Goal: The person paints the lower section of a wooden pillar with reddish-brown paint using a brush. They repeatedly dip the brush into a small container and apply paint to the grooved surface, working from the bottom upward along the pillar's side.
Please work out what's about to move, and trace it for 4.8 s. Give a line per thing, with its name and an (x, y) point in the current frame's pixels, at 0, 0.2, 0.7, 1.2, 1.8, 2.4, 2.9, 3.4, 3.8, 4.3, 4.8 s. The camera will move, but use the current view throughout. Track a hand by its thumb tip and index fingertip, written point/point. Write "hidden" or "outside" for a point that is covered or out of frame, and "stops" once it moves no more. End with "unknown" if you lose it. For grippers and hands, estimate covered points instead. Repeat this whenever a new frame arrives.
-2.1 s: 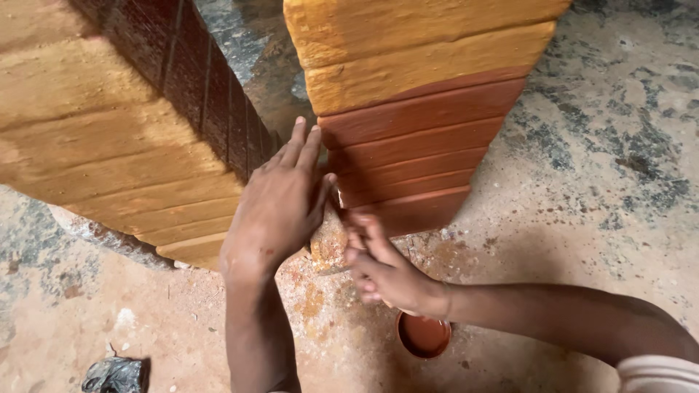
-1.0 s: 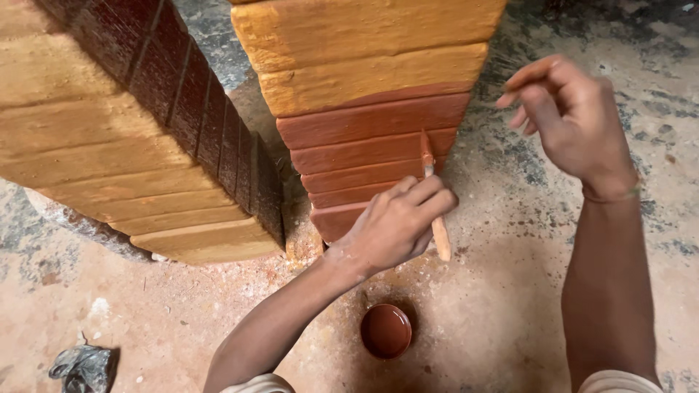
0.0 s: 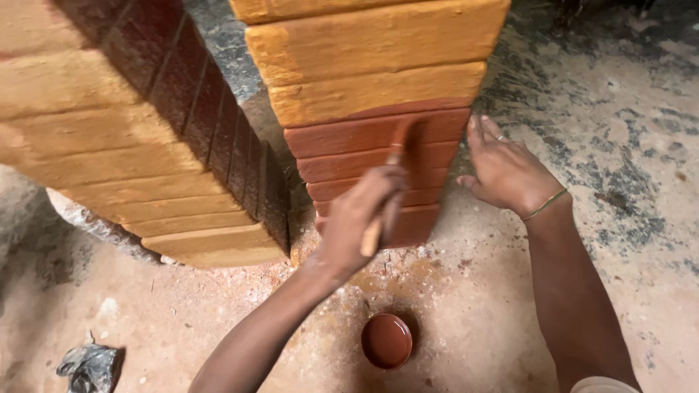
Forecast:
wooden-handled flat paintbrush: (391, 175) (289, 202) (363, 193) (274, 199) (403, 214) (275, 238) (406, 219) (291, 242) (409, 238) (283, 250) (408, 255)
left hand: (399, 199)/(404, 189) (297, 221)/(304, 212) (380, 234)/(384, 228) (290, 218)/(295, 218) (402, 259)/(411, 254) (290, 255)/(297, 253) (400, 255)/(418, 256) (312, 260)/(316, 259) (403, 274)/(412, 271) (303, 266)/(308, 265) (402, 288)/(410, 286)
right hand: (464, 183)/(479, 115) (460, 180)/(483, 112) (455, 179)/(483, 116) stops

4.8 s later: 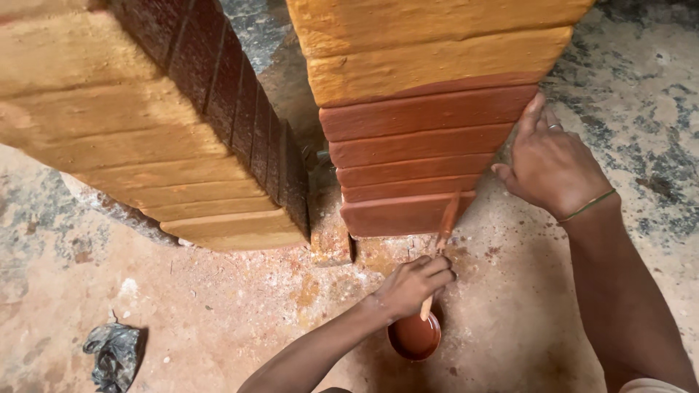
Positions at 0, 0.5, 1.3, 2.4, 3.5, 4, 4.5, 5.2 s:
wooden-handled flat paintbrush: (440, 247) (309, 251) (365, 228) (314, 209) (287, 202) (471, 196) (286, 212) (353, 201)
left hand: (433, 281)/(443, 280) (331, 272)/(339, 269) (375, 249)/(379, 253) (346, 234)/(346, 236) (326, 218)/(325, 220) (478, 243)/(479, 241) (323, 228)/(322, 230) (381, 260)/(381, 258)
right hand: (498, 170)/(545, 94) (495, 169)/(542, 96) (494, 170)/(541, 92) (490, 169)/(538, 92) (489, 168)/(536, 91) (496, 169)/(541, 91) (487, 165)/(535, 89) (370, 224)/(348, 235)

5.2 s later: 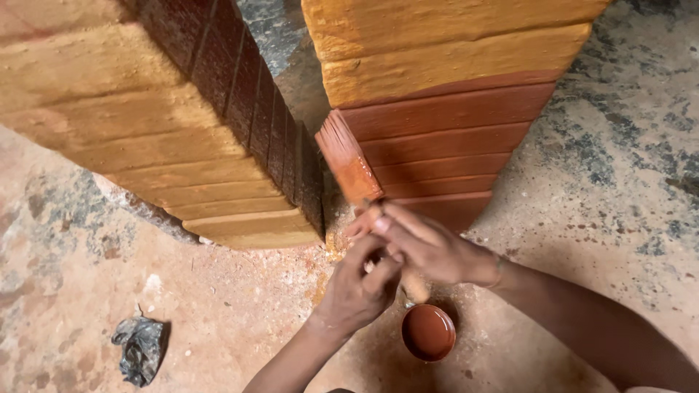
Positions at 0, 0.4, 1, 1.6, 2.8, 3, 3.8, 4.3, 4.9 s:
wooden-handled flat paintbrush: (368, 201) (476, 182) (506, 182) (623, 172) (501, 201) (378, 220) (491, 214) (421, 215) (412, 236)
left hand: (396, 260)/(396, 258) (334, 130)/(296, 90) (341, 133)/(316, 81) (342, 140)/(315, 89) (341, 143)/(320, 95) (340, 141)/(317, 97) (342, 142)/(322, 97) (337, 146)/(321, 93) (343, 148)/(322, 95)
right hand: (385, 224)/(363, 235) (491, 191)/(465, 196) (503, 198)/(480, 192) (624, 182)/(599, 173) (506, 217)/(490, 214) (380, 238)/(373, 232) (483, 231)/(478, 213) (431, 227)/(416, 224) (412, 256)/(405, 244)

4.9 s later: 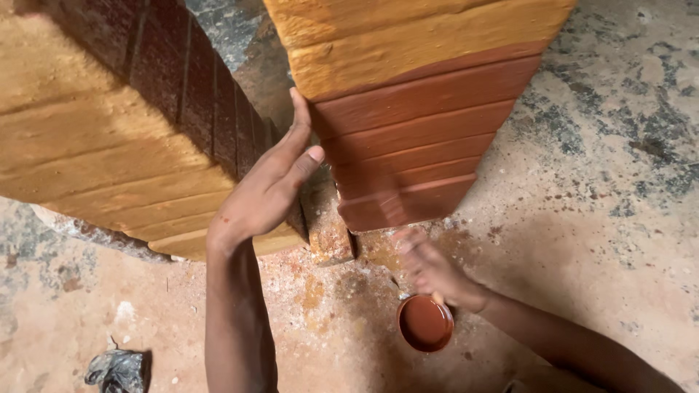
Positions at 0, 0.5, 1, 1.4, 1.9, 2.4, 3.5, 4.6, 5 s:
wooden-handled flat paintbrush: (401, 229) (487, 210) (398, 243) (476, 218) (410, 243) (470, 226) (511, 216) (533, 188) (386, 216)
left hand: (322, 147)/(291, 90) (332, 150)/(290, 86) (340, 154)/(288, 89) (334, 158)/(289, 87) (337, 161)/(287, 90) (334, 164)/(289, 88) (346, 179)/(292, 106) (368, 207)/(313, 137) (359, 201)/(309, 129)
right hand: (403, 250)/(394, 238) (490, 225)/(478, 216) (398, 255)/(390, 247) (480, 228)/(467, 227) (409, 256)/(403, 251) (473, 231)/(462, 236) (507, 227)/(497, 218) (529, 204)/(512, 188) (410, 240)/(386, 227)

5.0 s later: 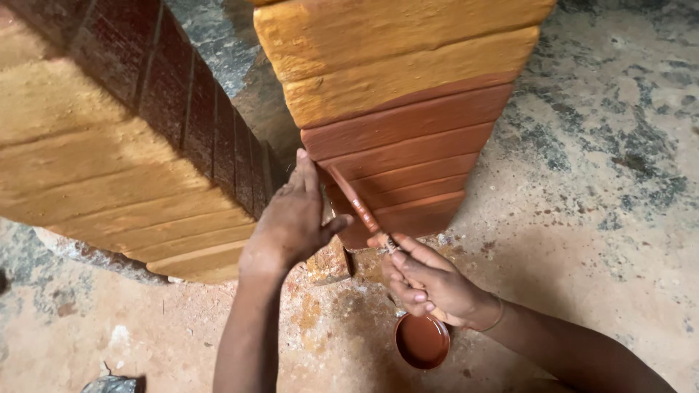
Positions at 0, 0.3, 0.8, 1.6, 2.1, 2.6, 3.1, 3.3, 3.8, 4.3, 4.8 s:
wooden-handled flat paintbrush: (379, 233) (513, 191) (397, 232) (454, 221) (419, 224) (424, 171) (376, 233) (402, 185) (368, 241) (448, 170) (425, 241)
left hand: (353, 219)/(304, 152) (356, 222)/(309, 156) (353, 221)/(306, 155) (354, 224)/(306, 156) (353, 226)/(310, 157) (351, 225)/(309, 158) (319, 211)/(314, 156) (316, 212)/(313, 157) (306, 199)/(312, 156) (311, 201)/(311, 154) (353, 225)/(311, 161)
right hand: (402, 255)/(379, 243) (529, 208)/(503, 194) (416, 259)/(395, 245) (456, 242)/(446, 230) (437, 247)/(418, 230) (435, 224)/(428, 173) (390, 247)/(376, 239) (441, 221)/(408, 183) (380, 267)/(373, 239) (483, 214)/(454, 175) (434, 260)/(424, 249)

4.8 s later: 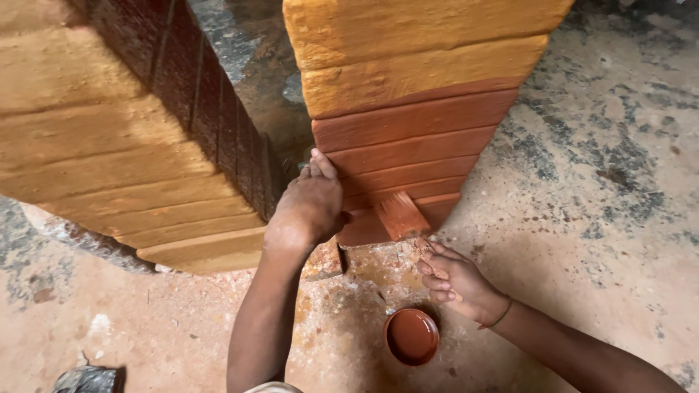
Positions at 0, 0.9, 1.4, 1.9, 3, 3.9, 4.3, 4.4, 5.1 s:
wooden-handled flat paintbrush: (421, 238) (463, 229) (562, 161) (461, 244) (445, 248) (455, 245) (471, 166) (497, 140) (381, 205)
left hand: (354, 218)/(315, 152) (356, 213)/(312, 152) (358, 214)/(312, 152) (359, 216)/(313, 152) (353, 214)/(312, 153) (351, 216)/(312, 151) (358, 214)/(316, 148) (358, 212)/(317, 147) (309, 188)/(321, 156)
right hand: (429, 257)/(419, 246) (479, 248)/(468, 239) (586, 209)/(558, 171) (473, 262)/(470, 254) (452, 274)/(444, 241) (465, 272)/(459, 243) (491, 227)/(484, 175) (497, 220)/(506, 152) (401, 235)/(389, 203)

